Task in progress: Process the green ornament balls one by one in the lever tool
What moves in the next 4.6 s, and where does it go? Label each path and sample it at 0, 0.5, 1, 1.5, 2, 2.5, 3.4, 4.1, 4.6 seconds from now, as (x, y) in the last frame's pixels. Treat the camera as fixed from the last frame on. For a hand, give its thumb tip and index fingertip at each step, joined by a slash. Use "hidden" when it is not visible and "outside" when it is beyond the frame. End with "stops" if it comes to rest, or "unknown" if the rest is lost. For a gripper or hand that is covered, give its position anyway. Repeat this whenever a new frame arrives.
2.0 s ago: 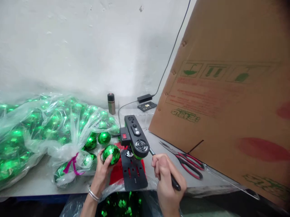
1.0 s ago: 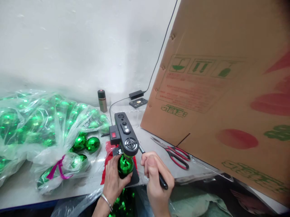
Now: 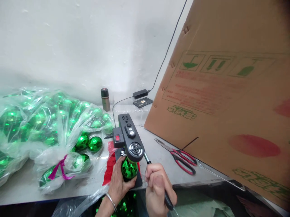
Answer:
green faceted ornament ball: (130, 169) (130, 168) (131, 167) (131, 167) (131, 166) (131, 202) hidden hidden hidden
green faceted ornament ball: (95, 144) (95, 144) (95, 144) (95, 144) (95, 144) (95, 144) (118, 165) (128, 167) (129, 168)
metal press lever with black grip: (161, 188) (161, 188) (161, 187) (160, 188) (158, 187) (159, 184) (164, 180) (164, 182) (163, 184)
left hand: (132, 174)/(123, 158) (133, 174)/(124, 158) (133, 174)/(125, 157) (133, 173)/(125, 157) (133, 172)/(124, 156) (123, 192)/(123, 185) (121, 167)/(114, 154) (129, 174)/(123, 157) (133, 174)/(124, 156)
right hand: (155, 173)/(147, 188) (154, 173)/(146, 186) (155, 173)/(148, 188) (156, 172)/(147, 190) (155, 174)/(147, 188) (155, 169)/(149, 188) (158, 160)/(150, 183) (157, 165)/(148, 183) (157, 167)/(150, 187)

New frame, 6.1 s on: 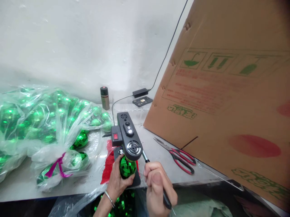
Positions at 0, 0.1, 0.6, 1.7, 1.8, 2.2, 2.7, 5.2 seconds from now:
green faceted ornament ball: (81, 139) (81, 139) (81, 139) (81, 139) (81, 139) (81, 139) (81, 139) (89, 140)
metal press lever with black grip: (159, 186) (158, 187) (159, 186) (158, 187) (158, 187) (157, 187) (157, 187) (155, 179)
left hand: (131, 173)/(122, 156) (131, 173)/(122, 156) (131, 173)/(122, 156) (131, 173)/(122, 156) (131, 173)/(122, 156) (131, 173)/(122, 156) (131, 172)/(122, 156) (95, 142)/(92, 134)

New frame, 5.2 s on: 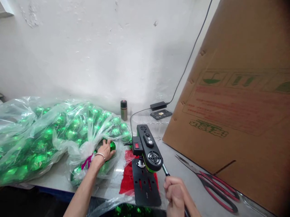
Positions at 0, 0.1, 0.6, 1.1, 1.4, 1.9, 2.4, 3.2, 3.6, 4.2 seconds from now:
green faceted ornament ball: (110, 146) (115, 148) (123, 156) (143, 180) (145, 181) (142, 177) (140, 174) (137, 172) (145, 178) (147, 180)
metal press lever with black grip: (178, 197) (177, 197) (182, 193) (184, 192) (184, 194) (185, 195) (185, 194) (185, 194) (185, 195) (183, 200)
left hand: (114, 150)/(112, 142) (117, 151)/(116, 144) (122, 154)/(117, 147) (143, 187)/(133, 169) (146, 191)/(137, 171) (141, 184)/(134, 167) (139, 177)/(133, 165) (133, 170)/(131, 163) (144, 185)/(137, 168) (150, 188)/(140, 169)
right hand: (174, 182)/(166, 202) (173, 183)/(166, 202) (176, 176)/(167, 195) (175, 173)/(169, 194) (175, 176)/(168, 194) (176, 177)/(168, 194) (176, 174)/(169, 195) (176, 174)/(173, 196) (176, 174)/(171, 195) (175, 182)/(167, 196)

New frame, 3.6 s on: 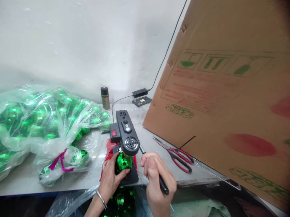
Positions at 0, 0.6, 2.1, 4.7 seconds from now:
metal press lever with black grip: (156, 174) (155, 178) (154, 181) (152, 176)
left hand: (125, 167)/(119, 154) (130, 169)/(122, 154) (130, 170)/(124, 155) unknown
right hand: (149, 157)/(144, 177) (149, 163)/(141, 177) (151, 167)/(141, 183) (150, 162)/(141, 182)

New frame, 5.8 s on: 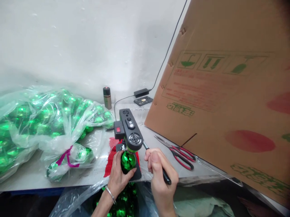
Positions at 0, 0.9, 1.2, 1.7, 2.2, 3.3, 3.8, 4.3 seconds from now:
metal press lever with black grip: (159, 167) (157, 173) (157, 174) (157, 174) (156, 173) (157, 168) (158, 166) (158, 164)
right hand: (153, 152)/(146, 169) (153, 161)/(146, 176) (153, 161)/(145, 176) (152, 162)/(145, 176) (154, 160)/(145, 176) (152, 154)/(146, 168) unknown

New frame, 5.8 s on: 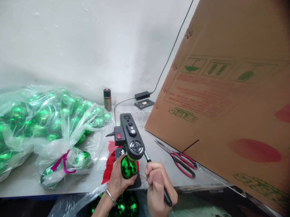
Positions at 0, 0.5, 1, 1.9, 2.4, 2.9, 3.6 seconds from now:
green faceted ornament ball: (129, 167) (129, 168) (128, 167) (125, 179) hidden hidden hidden
green faceted ornament ball: hidden hidden hidden hidden (81, 137) (102, 151) (111, 162)
metal press lever with black grip: (160, 185) (160, 186) (157, 178) (161, 174) (159, 176) (157, 179) (164, 179)
left hand: (133, 175)/(125, 156) (133, 175)/(125, 156) (135, 176)/(127, 155) (135, 188)/(124, 164) (86, 135)/(83, 132) (102, 160)/(101, 143) (111, 160)/(106, 154)
right hand: (156, 171)/(147, 187) (155, 171)/(146, 186) (156, 169)/(147, 186) (156, 158)/(152, 177) unknown

